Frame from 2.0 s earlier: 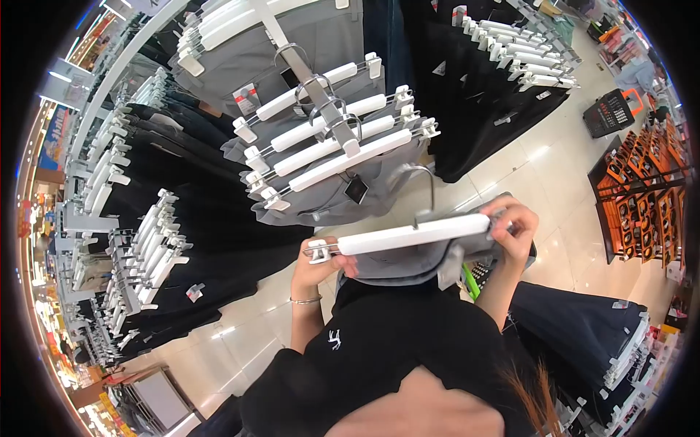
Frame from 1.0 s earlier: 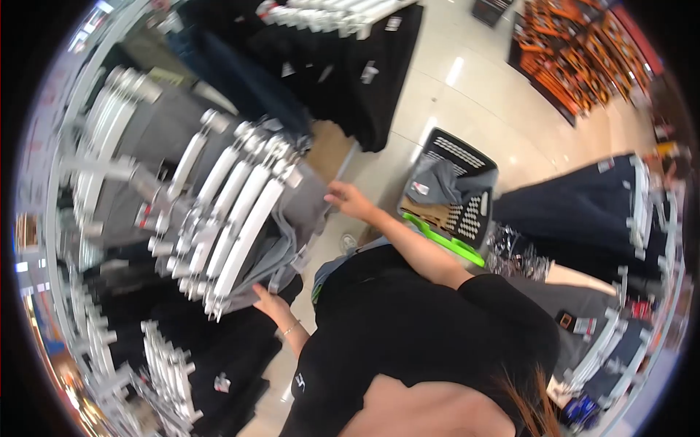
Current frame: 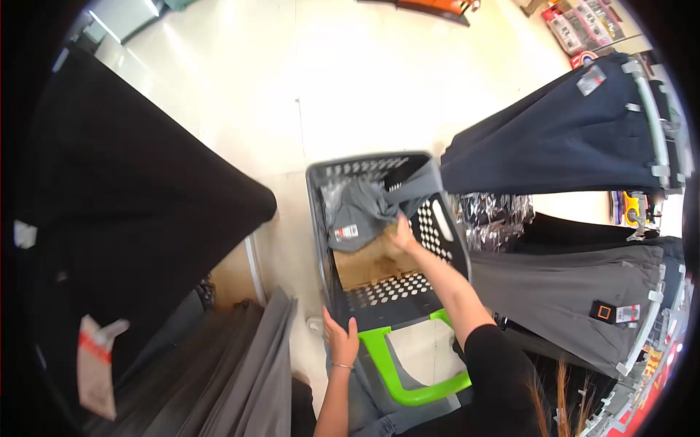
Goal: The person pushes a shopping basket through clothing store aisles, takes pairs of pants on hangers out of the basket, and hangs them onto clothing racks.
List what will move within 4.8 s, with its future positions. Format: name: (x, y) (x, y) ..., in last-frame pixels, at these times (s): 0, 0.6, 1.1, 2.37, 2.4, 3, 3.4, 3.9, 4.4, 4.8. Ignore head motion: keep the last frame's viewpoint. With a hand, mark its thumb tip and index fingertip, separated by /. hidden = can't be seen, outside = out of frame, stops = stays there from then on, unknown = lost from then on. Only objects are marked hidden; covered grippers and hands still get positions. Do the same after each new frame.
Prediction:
gray pants on white clip hanger: (370, 208) (365, 209) (444, 288) outside outside hidden outside hidden hidden hidden
left hand: (353, 321)/(323, 309) (357, 318)/(323, 308) (357, 324)/(352, 313) unknown
right hand: (385, 235)/(399, 212) (377, 224)/(379, 223) (508, 308)/(504, 272) outside outside unknown

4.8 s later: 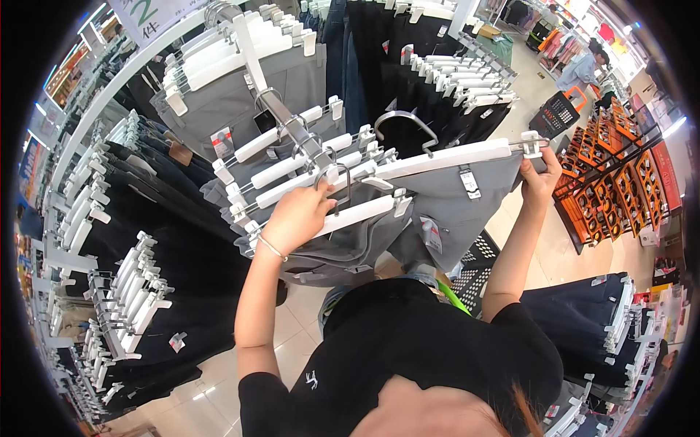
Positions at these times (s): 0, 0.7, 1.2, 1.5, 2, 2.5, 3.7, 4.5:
gray pants on white clip hanger: (345, 235) (333, 224) stops
gray pants on white clip hanger: (454, 197) (504, 236) (506, 244) (496, 247) (474, 248) (459, 254) (441, 252) (430, 250)
left hand: (335, 198)/(331, 192) (506, 217)/(509, 187) (509, 219)/(517, 197) (501, 219)/(508, 198) (465, 280)/(464, 248) (454, 283)/(455, 256) (454, 241)/(452, 218) (356, 253)/(350, 243)
right hand: (520, 160)/(527, 140) (524, 218)/(532, 201) (534, 241)/(541, 234) (526, 242)/(534, 237) (504, 264)/(513, 260) (492, 265)/(497, 264) (462, 239)/(463, 232) (502, 218)/(501, 203)

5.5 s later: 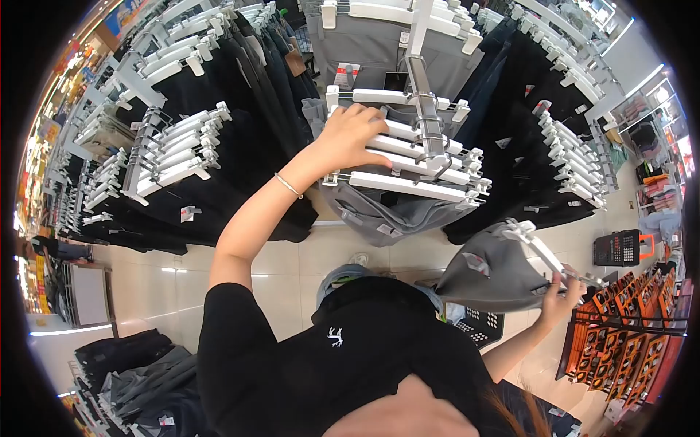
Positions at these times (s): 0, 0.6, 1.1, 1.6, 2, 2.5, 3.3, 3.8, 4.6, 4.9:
gray pants on white clip hanger: (396, 205) (396, 205) (393, 209) (401, 227) (404, 233) (385, 228) stops
gray pants on white clip hanger: (503, 273) (520, 212) (491, 186) (488, 199) (467, 191) (428, 173) (415, 179) (414, 179) (387, 175) (389, 182)
left hand: (388, 161)/(384, 130) (388, 122)/(376, 102) (401, 192)/(380, 189) (398, 202)/(382, 195) (404, 203)/(381, 195) (398, 187)/(383, 178) (331, 179)/(345, 179) (360, 188)/(358, 177) (329, 179)/(322, 172) (344, 208)/(345, 196)
right hand: (559, 272)/(564, 267) (581, 193)/(588, 185) (536, 154)/(541, 147) (532, 173)/(538, 166) (477, 179)/(479, 169) (452, 160)/(450, 154) (444, 184)/(443, 173) (480, 180)/(490, 157) (389, 233)/(393, 215) (379, 238)/(385, 223)

